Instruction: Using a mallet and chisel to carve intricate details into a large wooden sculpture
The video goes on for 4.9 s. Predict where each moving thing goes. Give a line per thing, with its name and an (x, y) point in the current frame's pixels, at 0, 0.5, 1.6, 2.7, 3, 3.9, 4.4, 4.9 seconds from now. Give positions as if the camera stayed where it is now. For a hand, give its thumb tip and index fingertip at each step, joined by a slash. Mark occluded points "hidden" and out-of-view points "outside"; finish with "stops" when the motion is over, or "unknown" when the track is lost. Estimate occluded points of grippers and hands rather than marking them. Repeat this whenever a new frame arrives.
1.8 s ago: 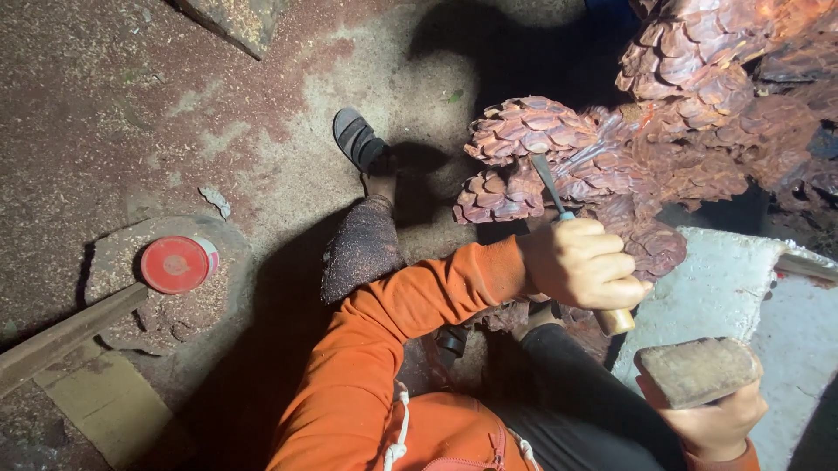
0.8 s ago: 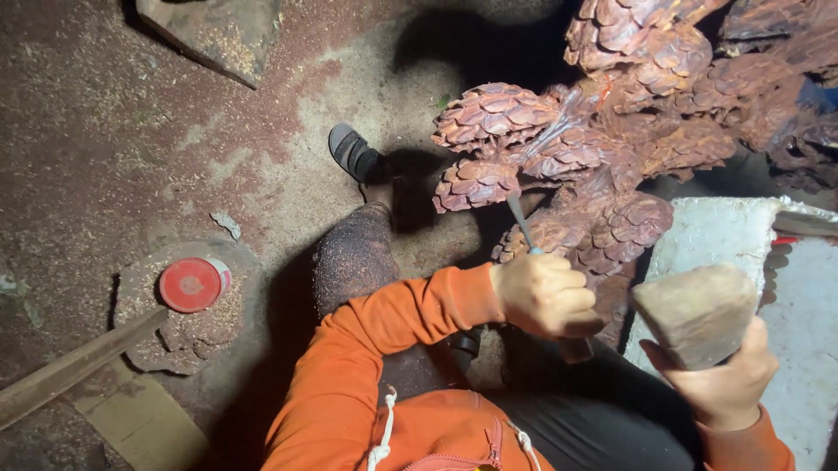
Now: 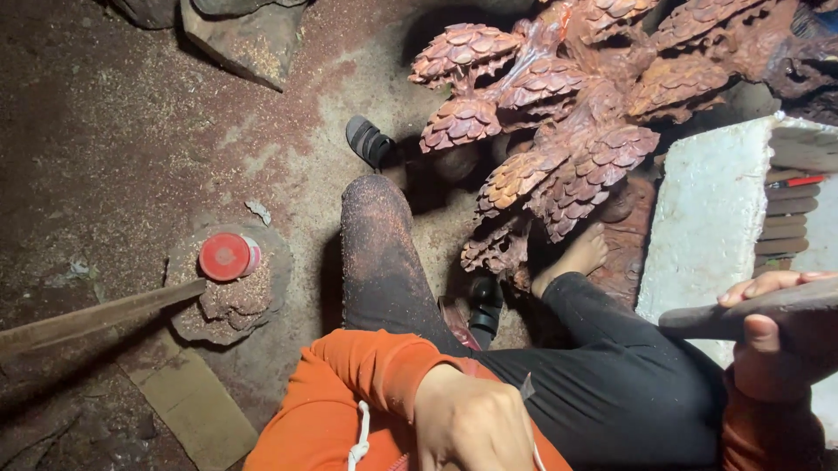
wooden-handled steel chisel: (491, 398) outside (468, 210) (471, 212) (468, 209) (471, 211) (462, 210) (452, 249)
club-shaped wooden mallet: (773, 314) (757, 331) (632, 359) (616, 361) (593, 307) (609, 299) (655, 345) (778, 378)
left hand: outside/(466, 448) outside (525, 248)/(502, 251) (523, 246)/(499, 252) (517, 242)/(493, 251) (516, 254)/(500, 252) (496, 255)/(486, 253) (493, 297)/(475, 295)
right hand: (750, 318)/(803, 275) (767, 342)/(779, 297) (630, 359)/(662, 311) (618, 339)/(631, 302) (615, 284)/(606, 274) (612, 306)/(633, 269) (662, 334)/(720, 313) (719, 344)/(741, 327)

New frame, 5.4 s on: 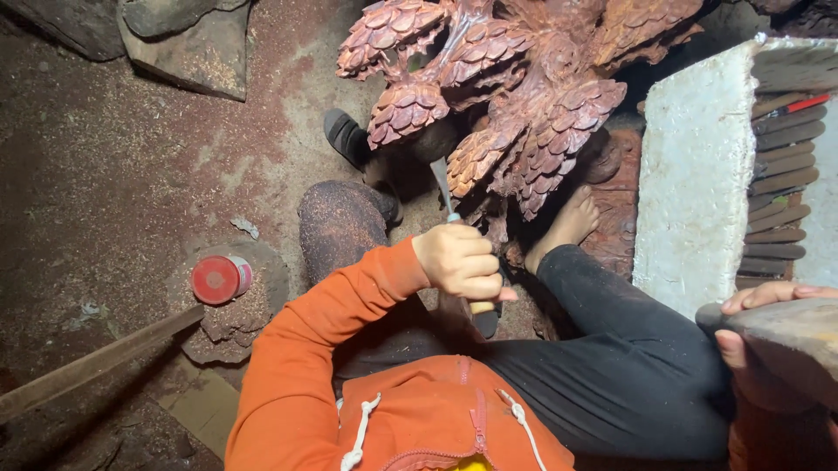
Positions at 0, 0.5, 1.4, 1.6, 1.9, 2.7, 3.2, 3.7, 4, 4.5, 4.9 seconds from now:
wooden-handled steel chisel: (454, 221) (504, 130) (500, 127) (497, 124) (498, 124) (494, 121) (502, 150) (513, 134) (505, 137) (503, 130) (498, 124)
club-shaped wooden mallet: (786, 334) (780, 298) (622, 276) (609, 295) (621, 283) (617, 252) (613, 255) (683, 251) (667, 257) stops
left hand: (522, 285)/(484, 276) (584, 174)/(549, 177) (577, 160)/(554, 166) (574, 159)/(555, 164) (574, 158)/(561, 162) (563, 161)/(550, 165) (549, 203)/(544, 192) (562, 193)/(544, 186) (563, 198)/(537, 190) (558, 184)/(532, 185) (559, 175)/(526, 179)
right hand: (722, 337)/(797, 291) (718, 310)/(767, 260) (636, 277)/(652, 236) (616, 265)/(637, 229) (631, 262)/(660, 224) (630, 259)/(657, 223) (639, 253)/(668, 217) (663, 257)/(719, 220) (660, 264)/(715, 219) (657, 266)/(712, 222) (659, 273)/(711, 224)

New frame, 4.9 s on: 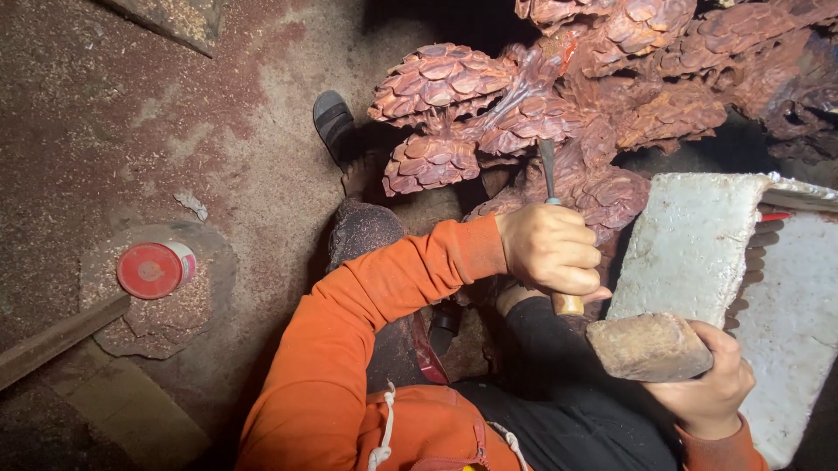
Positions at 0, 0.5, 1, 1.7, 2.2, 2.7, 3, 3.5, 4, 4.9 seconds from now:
wooden-handled steel chisel: (554, 203) (552, 189) (561, 209) (549, 217) (627, 135) (596, 83) (573, 93) (570, 86) (567, 87) (570, 80)
club-shaped wooden mallet: (651, 348) (613, 340) (632, 338) (686, 336) (767, 347) (765, 296) (755, 291) (740, 299) (698, 324) (631, 330)
left hand: (610, 283)/(572, 273) (608, 256)/(574, 258) (597, 286)/(591, 279) (595, 286)/(564, 283) (696, 236)/(646, 223) (701, 165)/(638, 165) (664, 178)/(617, 169) (645, 182)/(595, 170) (640, 181)/(604, 169) (644, 157)/(611, 159)
right hand: (636, 352)/(698, 325) (639, 350)/(669, 332) (633, 350)/(693, 326) (633, 352)/(724, 306) (662, 351)/(714, 315) (662, 315)/(693, 267) (649, 309)/(682, 263) (645, 317)/(681, 269) (643, 332)/(681, 280) (620, 286)/(683, 267)

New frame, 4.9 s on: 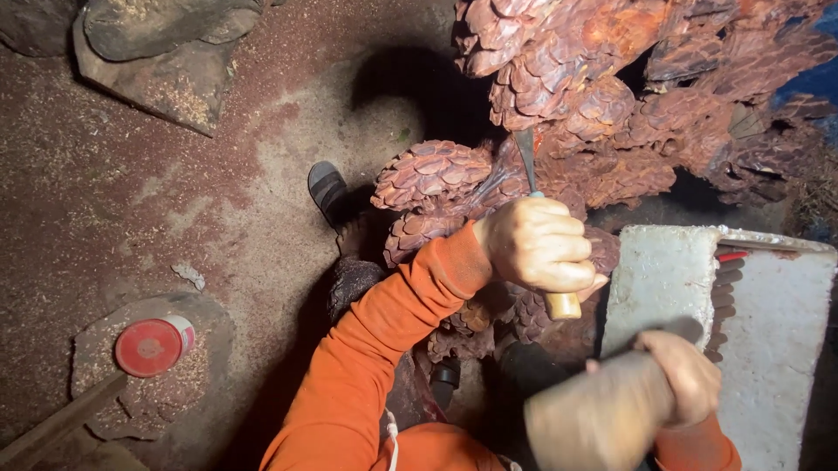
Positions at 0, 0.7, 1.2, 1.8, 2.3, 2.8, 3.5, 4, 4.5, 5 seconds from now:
wooden-handled steel chisel: (537, 198) (538, 198) (558, 201) (561, 187) (561, 185) (566, 186) (557, 221) (581, 196) (591, 184) (581, 175)
club-shaped wooden mallet: (609, 403) (597, 344) (677, 371) (676, 404) (648, 337) (712, 409) (664, 333) (686, 365) (701, 348) (699, 328)
left hand: (604, 268)/(576, 266) (607, 266)/(580, 265) (649, 279)/(607, 271) (658, 250)/(607, 253) (657, 251)/(616, 245) (664, 246)/(623, 247) (616, 277)/(611, 273) (656, 274)/(635, 263) (682, 255)/(644, 250) (670, 242)/(657, 237)
right hand: (596, 357)/(649, 344) (601, 352)/(647, 332) (626, 359)/(647, 348) (616, 372)/(645, 345) (605, 354)/(661, 320) (636, 389)/(651, 358) (611, 360)/(663, 328) (618, 364)/(643, 342) (613, 370)/(637, 325) (617, 360)/(632, 316)

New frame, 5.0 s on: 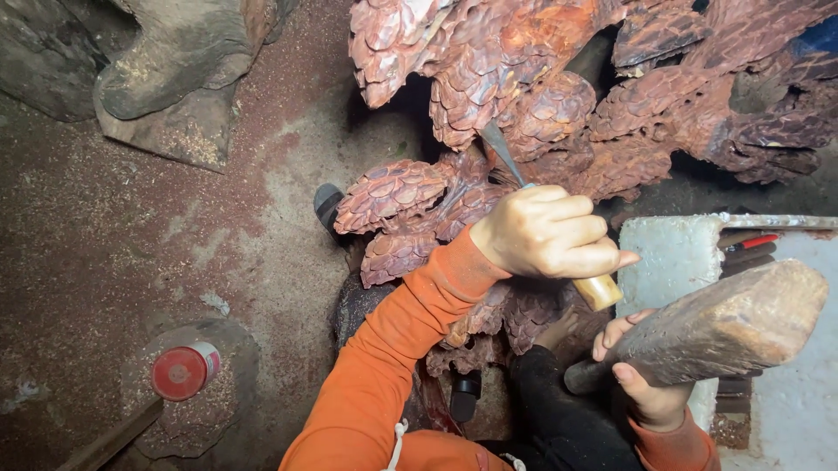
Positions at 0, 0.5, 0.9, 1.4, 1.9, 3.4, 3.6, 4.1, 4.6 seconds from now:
wooden-handled steel chisel: (529, 188) (533, 184) (532, 182) (536, 178) (536, 223) (512, 191) (507, 191) (519, 196) (558, 180)
club-shaped wooden mallet: (707, 330) (718, 402) (708, 409) (666, 330) (671, 319) (603, 321) (653, 413) (635, 314) (697, 328)
left hand: (630, 249)/(615, 246) (635, 229)/(610, 235) (631, 233)/(620, 235) (627, 236)/(643, 229) (593, 281)/(589, 274) (617, 217)/(565, 251) (611, 218)/(558, 250) (615, 240)/(593, 245) (657, 253)/(620, 245)
right hand: (618, 369)/(634, 320) (673, 421)/(678, 358) (632, 391)/(636, 354) (641, 355)/(644, 325) (611, 363)/(656, 321) (592, 353)/(616, 322) (581, 375)/(624, 339) (590, 350)/(646, 321) (615, 357)/(644, 321)

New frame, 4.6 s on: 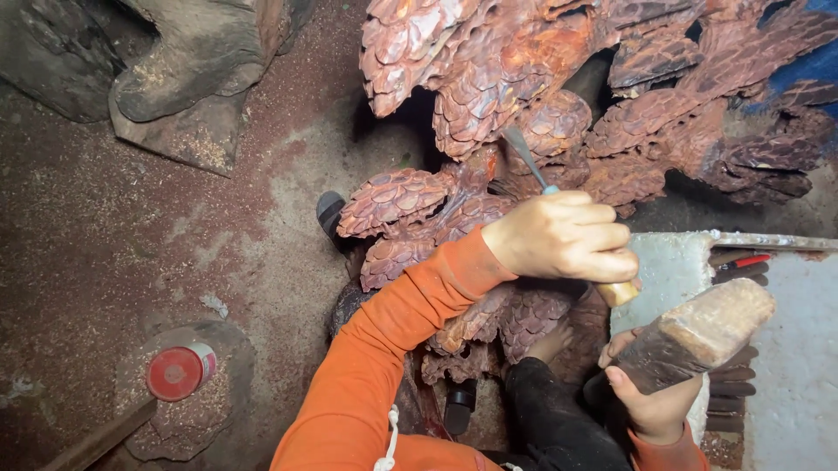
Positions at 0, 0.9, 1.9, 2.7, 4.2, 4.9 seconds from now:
wooden-handled steel chisel: (550, 191) (537, 174) (568, 181) (550, 153) (541, 149) (554, 180)
club-shaped wooden mallet: (687, 340) (703, 370) (702, 345) (728, 393) (638, 292) (692, 319)
left hand: (642, 263)/(607, 254) (646, 232)/(607, 230) (662, 220)/(647, 239) (682, 191)/(655, 192) (662, 185)/(627, 197) (648, 243)/(615, 238)
right hand: (606, 366)/(636, 332) (608, 365)/(645, 323) (617, 375)/(637, 331) (666, 410)/(701, 349) (595, 337)/(629, 307) (608, 344)/(640, 311)

